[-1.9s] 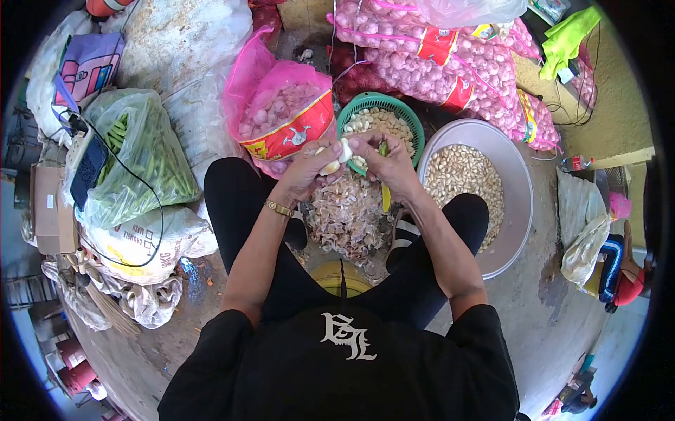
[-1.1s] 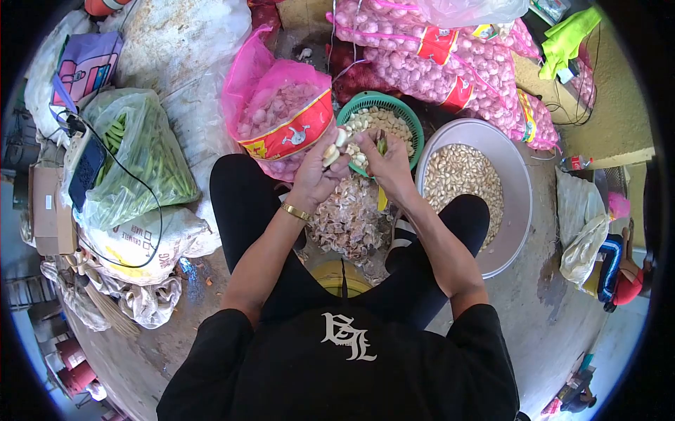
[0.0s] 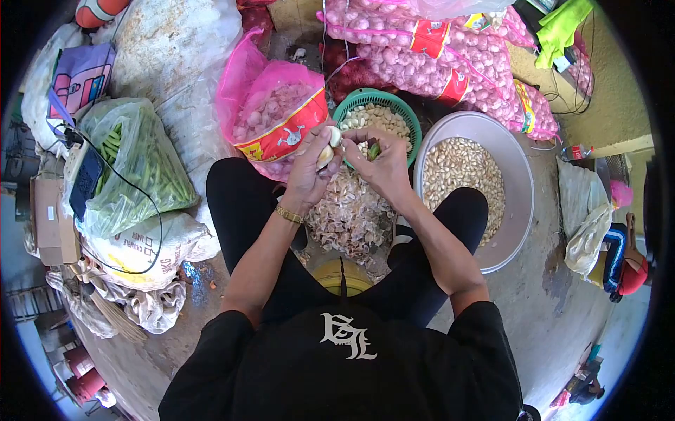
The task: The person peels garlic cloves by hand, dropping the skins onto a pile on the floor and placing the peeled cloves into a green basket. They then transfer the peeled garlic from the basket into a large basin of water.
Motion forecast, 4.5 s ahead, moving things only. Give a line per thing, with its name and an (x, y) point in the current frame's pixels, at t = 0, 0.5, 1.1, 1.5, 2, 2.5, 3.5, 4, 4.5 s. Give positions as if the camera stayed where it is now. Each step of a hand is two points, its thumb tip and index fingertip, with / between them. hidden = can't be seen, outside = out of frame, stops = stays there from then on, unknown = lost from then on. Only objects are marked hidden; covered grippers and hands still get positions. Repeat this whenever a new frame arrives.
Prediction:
small knife with yellow-green handle: (374, 156) (382, 144) (370, 159) (370, 171) (377, 189) (371, 160) (387, 168) (387, 172) (388, 176)
handful of garlic cloves: (328, 149) (330, 155) (320, 150) (321, 141) (344, 141) (326, 148) stops
left hand: (324, 131)/(334, 126) (327, 137)/(340, 131) (313, 130)/(329, 124) (317, 124)/(327, 118) (338, 116)/(351, 122) (336, 134)/(342, 131) (335, 143)/(338, 135) (344, 146)/(347, 138) (342, 146)/(345, 139)
right hand: (346, 142)/(348, 137) (357, 135)/(357, 133) (341, 157)/(342, 153) (351, 176)/(353, 166) (363, 196)/(363, 186) (344, 152)/(347, 145) (360, 129)/(358, 133) (351, 138)/(364, 145) (351, 138)/(357, 148)

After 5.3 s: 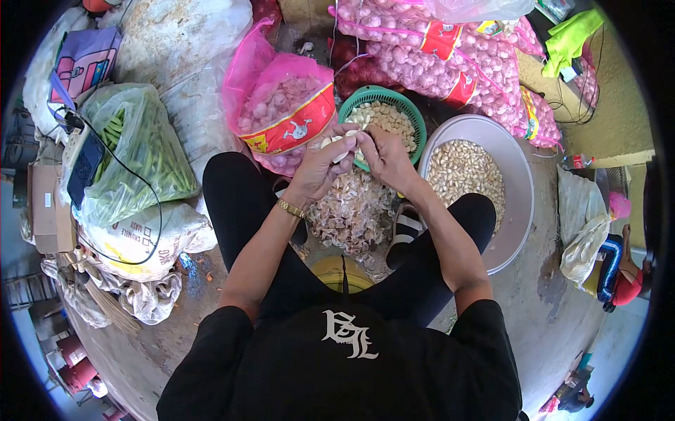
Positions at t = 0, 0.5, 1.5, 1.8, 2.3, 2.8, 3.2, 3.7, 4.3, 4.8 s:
small knife with yellow-green handle: (382, 163) (369, 161) (389, 143) (393, 141) (411, 165) (394, 142) (391, 147) (408, 155) (409, 151) (407, 157)
handful of garlic cloves: (337, 141) (337, 139) (341, 134) (353, 134) (360, 140) (355, 152) (353, 155) (353, 156) (354, 158) (344, 144)
left hand: (350, 137)/(355, 129) (338, 128)/(342, 117) (353, 132)/(354, 121) (349, 121)/(362, 118) (360, 126)/(367, 126) (360, 138)/(367, 143) (360, 143)/(365, 148) (358, 143)/(365, 146) (361, 142)/(369, 149) (346, 130)/(353, 137)
right hand: (357, 137)/(364, 145) (354, 160)/(355, 153) (363, 130)/(362, 127) (365, 130)/(366, 125) (388, 126)/(387, 125) (375, 144)/(380, 135) (373, 148)/(382, 143) (374, 148)/(383, 147) (376, 145)/(385, 141) (373, 161)/(383, 155)

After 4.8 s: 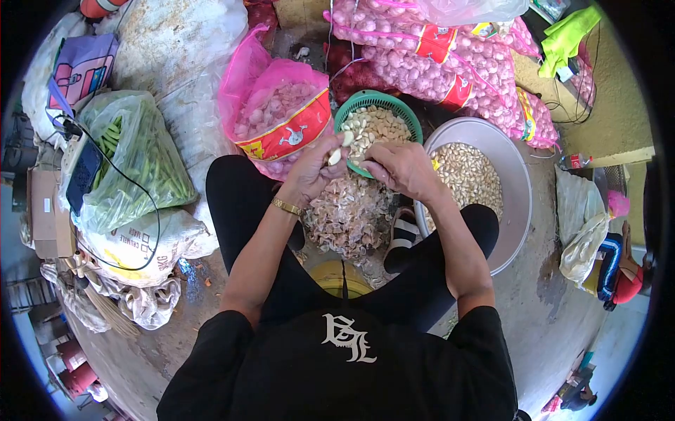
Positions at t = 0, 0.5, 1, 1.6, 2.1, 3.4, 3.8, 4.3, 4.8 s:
small knife with yellow-green handle: (401, 163) (382, 169) (397, 175) (384, 156) (384, 170) (398, 181) (395, 181) (383, 154) (392, 172)
handful of garlic cloves: (339, 151) (335, 145) (348, 157) (333, 145) (331, 140) (335, 142) (336, 143) (328, 137) (329, 141)
left hand: (340, 136)/(347, 143) (333, 131)/(343, 133) (353, 143)/(365, 139) (339, 135)/(341, 129) (341, 137)/(342, 130) (350, 139)/(352, 136) (350, 139)/(351, 137) (339, 135)/(340, 125) (345, 142)/(343, 130)
right hand: (367, 167)/(377, 161) (361, 173)/(361, 157) (365, 146)/(367, 148) (353, 149)/(356, 147) (357, 135)/(360, 142) (362, 134)/(364, 156) (359, 137)/(360, 150) (360, 149)/(364, 147) (367, 134)/(366, 134)

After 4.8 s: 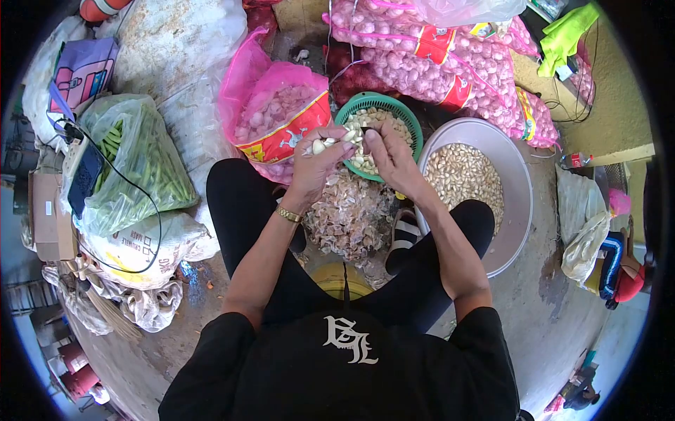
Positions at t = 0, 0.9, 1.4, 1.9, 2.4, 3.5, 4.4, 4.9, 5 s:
small knife with yellow-green handle: (391, 174) (389, 151) (384, 146) (384, 147) (383, 148) (376, 158) (375, 149) (375, 157) (374, 156)
handful of garlic cloves: (329, 143) (326, 154) (330, 158) (332, 159) (333, 153) (320, 141) (340, 146) stops
left hand: (344, 144)/(342, 132) (345, 153)/(344, 144) (347, 152)/(345, 143) (349, 152)/(348, 144) (351, 151)/(349, 134) (325, 136)/(329, 130) (338, 142)/(349, 134) stops
right hand: (367, 136)/(366, 136) (361, 145)/(362, 135) (359, 138)/(360, 135) (359, 138)/(361, 134) (360, 136)/(362, 133) (352, 162)/(352, 151) (356, 144)/(359, 136) (352, 149)/(354, 146) (351, 149)/(354, 146)

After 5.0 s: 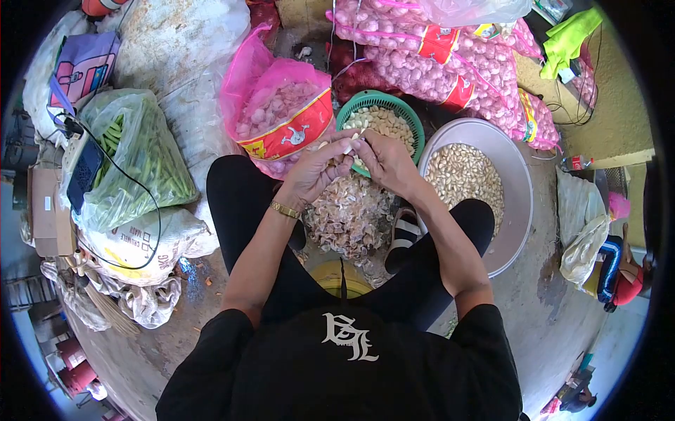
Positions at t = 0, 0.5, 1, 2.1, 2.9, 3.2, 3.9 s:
left hand: (346, 143)/(354, 132) (338, 138)/(345, 125) (346, 145)/(353, 136) (331, 138)/(340, 130) (340, 138)/(348, 137) (343, 141)/(351, 136) (349, 145)/(356, 134)
right hand: (354, 147)/(358, 144) (356, 162)/(360, 151) (358, 152)/(369, 141) (355, 166)/(364, 156) (355, 148)/(369, 140) (356, 146)/(373, 137) (358, 142)/(377, 137)

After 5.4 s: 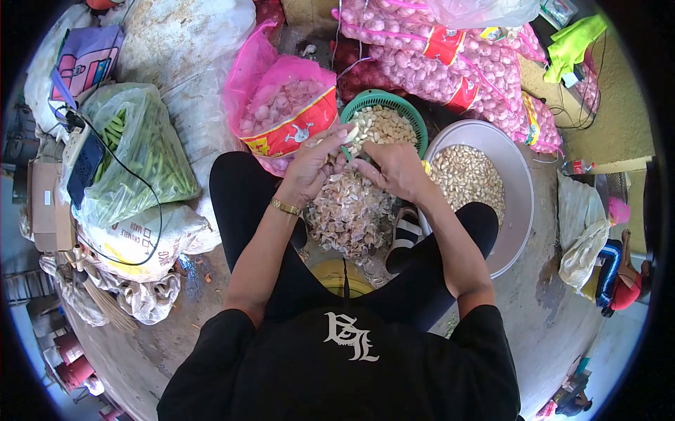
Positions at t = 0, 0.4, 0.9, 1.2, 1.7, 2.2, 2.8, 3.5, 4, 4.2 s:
small knife with yellow-green handle: (388, 162) (382, 169) (383, 170) (375, 164) (386, 170) (412, 160) (408, 149) (380, 160) (385, 153) (394, 155)
handful of garlic cloves: (343, 140) (333, 141) (332, 140) (330, 139) (339, 137) (363, 147) (356, 148) (346, 148) stops
left hand: (339, 133)/(350, 130) (325, 125)/(340, 128) (327, 125)/(337, 128) (326, 124)/(336, 129) (336, 120)/(345, 125) (359, 130)/(368, 136) (354, 133)/(364, 129) (346, 130)/(358, 126) (343, 130)/(355, 132) (340, 128)/(352, 131)
right hand: (356, 166)/(371, 158) (355, 176)/(362, 162) (356, 179)/(366, 166) (365, 168)/(366, 157) (382, 175)/(373, 160) (392, 152)/(397, 127) (386, 147)/(394, 130) (356, 160)/(359, 146) (360, 152)/(361, 143) (366, 144)/(366, 142)

